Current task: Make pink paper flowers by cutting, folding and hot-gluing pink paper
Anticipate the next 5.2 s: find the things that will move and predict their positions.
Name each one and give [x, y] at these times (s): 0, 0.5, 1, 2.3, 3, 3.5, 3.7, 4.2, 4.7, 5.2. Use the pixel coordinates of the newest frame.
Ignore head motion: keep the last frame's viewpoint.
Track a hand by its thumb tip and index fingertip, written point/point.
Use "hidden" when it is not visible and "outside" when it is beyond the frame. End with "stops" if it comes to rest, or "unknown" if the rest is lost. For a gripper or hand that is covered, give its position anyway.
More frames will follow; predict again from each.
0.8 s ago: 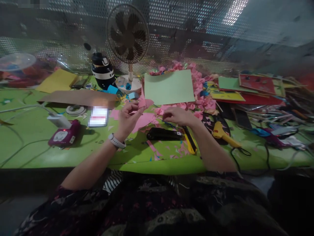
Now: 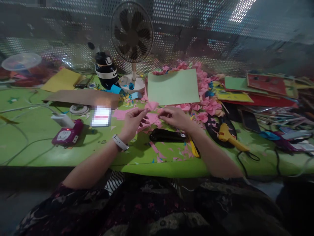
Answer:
left hand: [150, 109]/[149, 112] [154, 114]/[152, 115] [155, 116]/[152, 114] [151, 115]/[150, 112] [152, 115]/[150, 112] [152, 114]/[153, 112] [153, 114]/[153, 113] [154, 118]/[155, 116] [154, 119]/[155, 120] [154, 119]/[155, 116]
right hand: [160, 117]/[158, 118] [156, 117]/[153, 117] [155, 116]/[155, 117] [154, 117]/[153, 115] [154, 117]/[152, 115] [161, 112]/[158, 110] [163, 111]/[161, 110] [163, 112]/[159, 113] [163, 113]/[160, 114] [162, 113]/[158, 111]

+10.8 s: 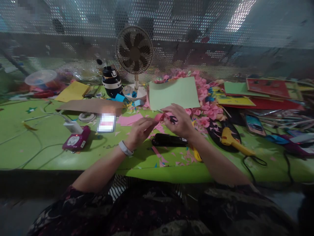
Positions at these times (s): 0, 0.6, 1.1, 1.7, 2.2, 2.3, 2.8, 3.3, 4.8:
pink paper flower: [159, 117] [160, 117] [159, 114] [157, 114] [158, 116] [158, 116] [157, 114] [156, 112] [191, 93]
left hand: [156, 125]/[160, 122] [156, 125]/[160, 121] [154, 121]/[157, 117] [154, 121]/[156, 118] [155, 123]/[160, 119] [155, 123]/[159, 119] [152, 119]/[155, 116] [151, 118]/[153, 113] [150, 117]/[147, 114]
right hand: [165, 118]/[160, 112] [165, 119]/[161, 112] [165, 117]/[160, 110] [162, 122]/[158, 110] [162, 120]/[159, 109] [162, 119]/[158, 110] [163, 118]/[161, 108] [161, 118]/[158, 117] [195, 98]/[192, 99]

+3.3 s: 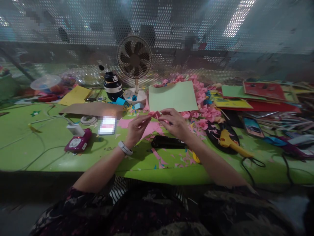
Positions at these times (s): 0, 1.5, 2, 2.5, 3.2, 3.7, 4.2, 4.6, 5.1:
pink paper flower: [155, 115] [189, 96] hidden hidden hidden hidden hidden hidden hidden
small black-handled scissors: [171, 122] [171, 122] [171, 122] [171, 122] [171, 122] [169, 122] [169, 122] [164, 121] [163, 122]
left hand: [150, 121]/[153, 116] [149, 119]/[147, 117] [148, 119]/[146, 115] [131, 105]/[129, 102] [136, 110]/[134, 107] [138, 112]/[137, 109] [144, 124]/[141, 120] [145, 130]/[144, 126] [143, 129]/[144, 125]
right hand: [160, 121]/[157, 120] [193, 102]/[190, 102] unknown

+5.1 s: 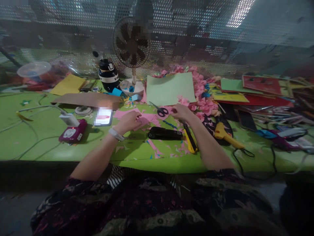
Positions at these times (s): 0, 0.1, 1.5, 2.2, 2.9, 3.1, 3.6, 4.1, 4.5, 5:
small pink paper piece: [169, 109] [169, 109] [171, 109] [160, 107] [149, 114] [149, 114] [149, 115] [149, 114] [149, 114] [152, 113]
left hand: [140, 121]/[141, 117] [142, 120]/[142, 117] [145, 117]/[144, 116] [150, 116]/[151, 115] [154, 116]/[153, 118] [153, 116]/[154, 117] [153, 116]/[155, 115] [153, 117]/[156, 115] [152, 115]/[155, 111] [152, 115]/[151, 108]
right hand: [171, 115]/[173, 114] [172, 113]/[172, 113] [175, 111]/[174, 111] [166, 108]/[165, 110] [155, 113]/[158, 117] [154, 114]/[158, 117] [153, 114]/[158, 116] [153, 114]/[159, 116] [153, 112]/[161, 115] [152, 115]/[157, 118]

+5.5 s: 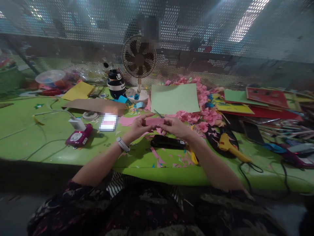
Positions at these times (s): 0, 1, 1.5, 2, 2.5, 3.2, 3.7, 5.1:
left hand: [156, 127]/[155, 115] [154, 123]/[153, 111] [152, 125]/[153, 113] [151, 118]/[148, 120] [154, 123]/[152, 124] [155, 127]/[158, 124] [155, 125]/[157, 125] [158, 130]/[158, 132]
right hand: [157, 126]/[157, 126] [161, 126]/[162, 126] [160, 125]/[166, 128] [156, 124]/[156, 127] [155, 126]/[153, 126] [155, 124]/[159, 125] [154, 124]/[160, 126] [155, 124]/[160, 130]

